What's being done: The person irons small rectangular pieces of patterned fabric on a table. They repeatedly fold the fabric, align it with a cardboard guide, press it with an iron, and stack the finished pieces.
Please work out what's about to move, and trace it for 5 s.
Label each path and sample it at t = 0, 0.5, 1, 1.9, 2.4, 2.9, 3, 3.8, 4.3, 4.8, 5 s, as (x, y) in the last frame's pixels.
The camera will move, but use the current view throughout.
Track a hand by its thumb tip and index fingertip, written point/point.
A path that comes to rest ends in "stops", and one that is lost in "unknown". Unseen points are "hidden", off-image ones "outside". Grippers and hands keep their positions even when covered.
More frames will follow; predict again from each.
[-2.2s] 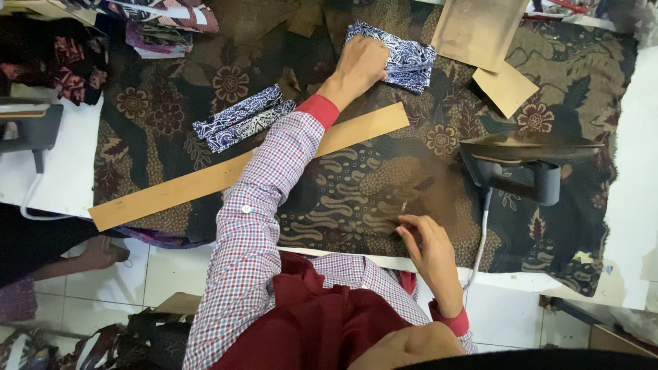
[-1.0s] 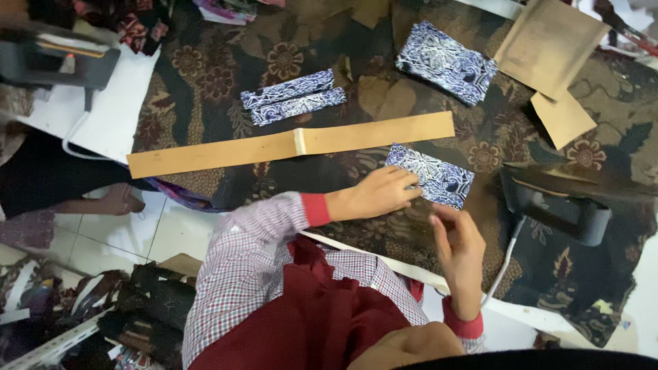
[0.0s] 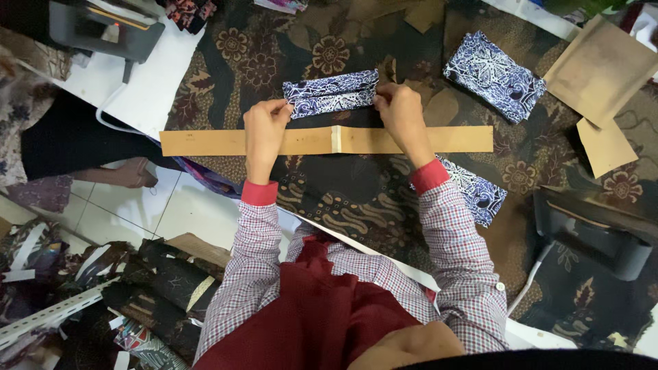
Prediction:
long cardboard guide strip: (333, 140) (333, 140) (333, 140) (333, 140) (333, 140) (344, 165) (352, 175) (344, 189) (340, 191) stops
blue and white patterned fabric piece: (463, 188) (463, 188) (463, 188) (465, 201) (447, 227) (443, 233) stops
left hand: (289, 106)/(283, 102) (315, 120)/(316, 96) (321, 117)/(325, 92) (432, 212)/(438, 206) (421, 192)/(426, 178) (408, 192)/(427, 160) (411, 210)/(434, 184) (391, 223)/(406, 198) (389, 223)/(404, 200) (413, 243)/(430, 231) (422, 249)/(436, 240)
right hand: (374, 93)/(375, 87) (364, 111)/(363, 91) (368, 114)/(369, 91) (468, 240)/(489, 224) (473, 260)/(473, 248) (500, 263)/(510, 251) (505, 261)/(520, 247) (488, 246)/(521, 241) (484, 246)/(519, 240) (481, 247)/(511, 242) (481, 248)/(510, 243)

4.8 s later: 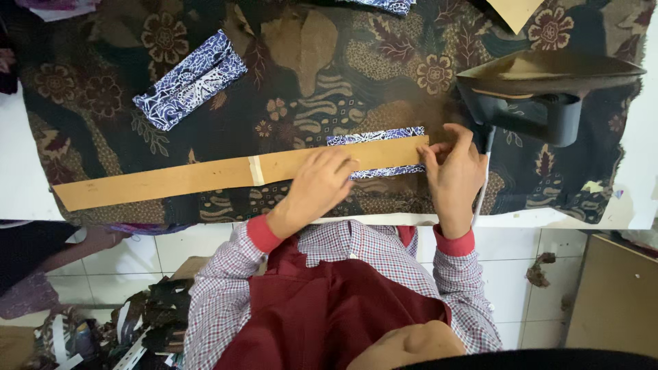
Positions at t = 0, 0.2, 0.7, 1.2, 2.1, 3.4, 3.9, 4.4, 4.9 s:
grey clothes iron: (540, 92) (540, 92) (540, 92) (540, 92) (540, 92) (426, 142) (383, 131) (424, 180) (380, 173)
blue and white patterned fabric piece: (376, 153) (377, 154) (378, 150) (379, 148) (381, 153) (357, 160) (352, 163) (365, 156) (365, 156)
left hand: (347, 184)/(357, 165) (361, 184)/(369, 168) (372, 177)/(368, 168) (369, 162)/(372, 154) (377, 171)/(381, 140) (344, 179)/(348, 159) (334, 181)/(325, 169) (333, 175)/(327, 169) (308, 179)/(309, 150)
right hand: (421, 148)/(447, 129) (421, 149)/(446, 130) (408, 175)/(415, 156) (415, 163)/(417, 157) (410, 160)/(410, 142) (406, 154)/(435, 146) (365, 147)/(388, 136) (413, 195)/(428, 180) (367, 195)/(386, 183)

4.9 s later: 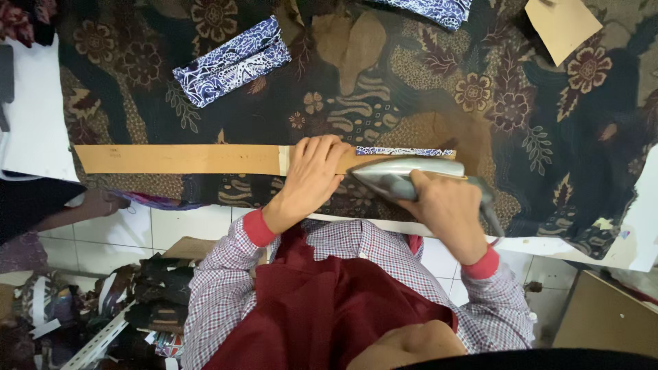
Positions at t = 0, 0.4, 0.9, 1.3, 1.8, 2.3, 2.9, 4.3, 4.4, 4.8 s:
long cardboard guide strip: (279, 159) (277, 165) (273, 169) (241, 145) (250, 133) stops
grey clothes iron: (413, 179) (591, 133) (593, 136) (593, 136) (593, 136) (593, 136) (593, 136) (593, 136) (593, 136) (515, 179)
blue and white patterned fabric piece: (403, 155) (403, 155) (411, 166) (415, 163) (420, 164) (418, 167) (418, 162) (425, 162) (425, 164) (423, 168)
left hand: (339, 175)/(347, 146) (343, 176)/(353, 144) (342, 159)/(351, 153) (301, 114)/(307, 103) (383, 181)/(391, 173) (386, 183)/(390, 171) (384, 166)/(391, 157) (396, 174)/(420, 161) stops
right hand: (396, 198)/(418, 189) (593, 151)/(589, 147) (438, 185)/(446, 177) (444, 185)/(449, 176) (431, 191)/(434, 178) (435, 184)/(440, 162) (444, 171)/(452, 173) (518, 163)/(552, 172) (546, 162)/(582, 165) (506, 190)/(536, 187)

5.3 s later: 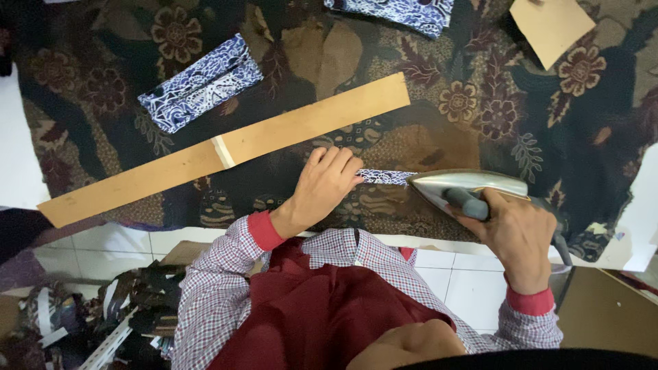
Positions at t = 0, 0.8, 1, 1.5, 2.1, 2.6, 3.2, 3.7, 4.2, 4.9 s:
grey clothes iron: (473, 193) (475, 195) (476, 196) (473, 194) (406, 178) (442, 180) (604, 127) (597, 120) stops
blue and white patterned fabric piece: (391, 178) (390, 179) (388, 180) (387, 179) (378, 174) (371, 171) (391, 170) (368, 172) (207, 89) (203, 86)
left hand: (360, 182)/(359, 167) (353, 175)/(347, 171) (350, 176)/(341, 174) (348, 173)/(338, 172) (333, 169)/(335, 162) (342, 178)/(339, 170) (351, 173)/(352, 168) (328, 184)/(328, 179) (148, 127)/(142, 121) (348, 38)/(353, 21)
right hand: (451, 208)/(482, 207) (454, 209)/(481, 202) (454, 209)/(480, 203) (454, 212)/(477, 198) (382, 205)/(407, 194) (415, 201)/(445, 194) (590, 165)/(585, 154) (397, 184)/(396, 175) (228, 72)/(227, 60) (337, 157)/(342, 138)

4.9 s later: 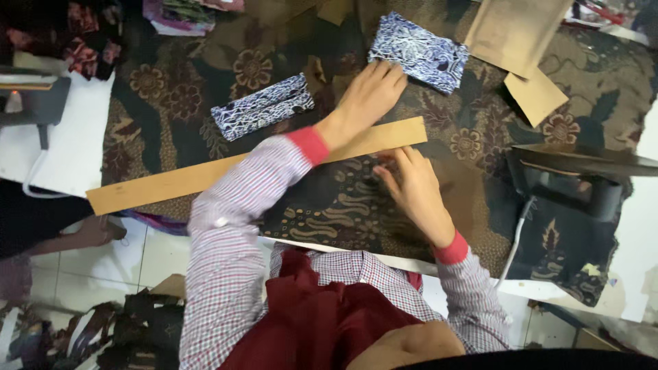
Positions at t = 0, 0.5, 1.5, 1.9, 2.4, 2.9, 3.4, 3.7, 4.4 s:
long cardboard guide strip: (257, 164) (257, 164) (257, 164) (257, 164) (257, 164) (257, 164) (277, 164) (292, 179) (306, 175)
blue and white patterned fabric piece: (418, 51) (428, 55) (445, 50) (439, 52) (434, 72) (425, 190) stops
left hand: (393, 89)/(398, 78) (411, 59)/(412, 60) (430, 77)/(420, 63) (419, 65)/(416, 66) (423, 91)/(434, 87) (395, 182)/(405, 168) (364, 172)/(373, 137) (373, 206)/(390, 178) (381, 182)/(388, 168)
right hand: (377, 171)/(383, 156) (442, 212)/(448, 200) (448, 205)/(454, 194) (447, 206)/(452, 196) (452, 198)/(461, 180) (441, 200)/(466, 177) (458, 196)/(487, 176) (448, 207)/(460, 188) (454, 211)/(476, 194)

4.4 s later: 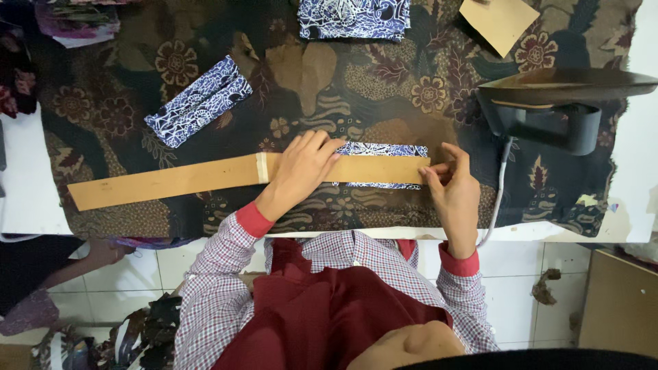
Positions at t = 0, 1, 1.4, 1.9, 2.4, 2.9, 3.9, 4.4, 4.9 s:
left hand: (338, 157)/(343, 140) (322, 180)/(331, 156) (324, 182)/(333, 156) (334, 181)/(340, 165) (358, 193)/(363, 186) (360, 185)/(368, 177) (364, 181)/(381, 157) (373, 186)/(384, 159) (374, 186)/(385, 160)
right hand: (425, 169)/(445, 146) (425, 169)/(448, 150) (424, 171)/(448, 151) (421, 169)/(442, 156) (407, 199)/(415, 178) (414, 187)/(416, 181) (411, 182)/(410, 159) (409, 168)/(414, 154) (467, 175)/(468, 171)

